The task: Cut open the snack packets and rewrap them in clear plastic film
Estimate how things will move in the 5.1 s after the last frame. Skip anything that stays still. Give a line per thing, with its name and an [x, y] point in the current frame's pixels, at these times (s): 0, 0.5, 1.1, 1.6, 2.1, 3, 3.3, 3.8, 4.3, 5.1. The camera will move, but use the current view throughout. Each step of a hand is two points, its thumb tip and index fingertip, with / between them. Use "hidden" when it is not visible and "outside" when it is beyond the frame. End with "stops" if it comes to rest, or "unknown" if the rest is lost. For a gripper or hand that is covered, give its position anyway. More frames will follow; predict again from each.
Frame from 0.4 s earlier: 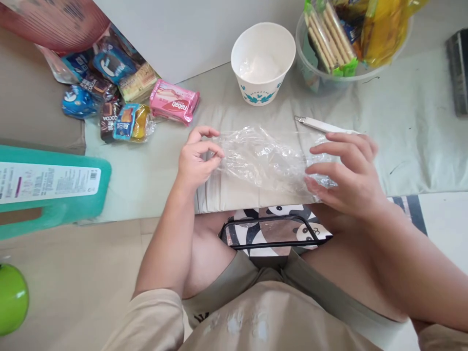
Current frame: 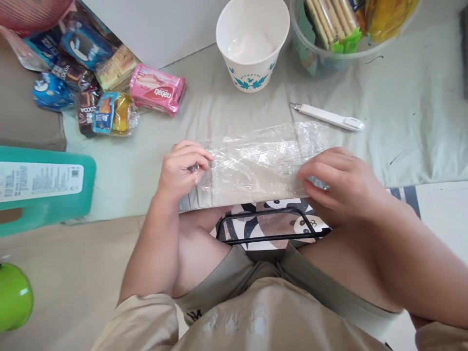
clear plastic film sheet: [260, 164] [257, 165] [264, 163] [254, 173] [251, 180] [256, 190] [261, 199] [259, 166] [253, 149] [253, 162]
left hand: [209, 164]/[206, 175] [210, 177]/[200, 179] [211, 183]/[207, 176] [205, 185]/[193, 188] [206, 207]/[189, 216] [218, 177]/[213, 177] [233, 180]/[217, 170] [179, 103]/[196, 107] [218, 112]/[216, 125] [218, 113]/[209, 123]
right hand: [307, 177]/[300, 179] [303, 171]/[302, 168] [324, 167]/[325, 172] [310, 204]/[314, 211] [306, 206]/[307, 210] [295, 194]/[290, 177] [272, 191]/[268, 179] [272, 157]/[281, 164] [274, 150]/[278, 156] [278, 161]/[271, 156]

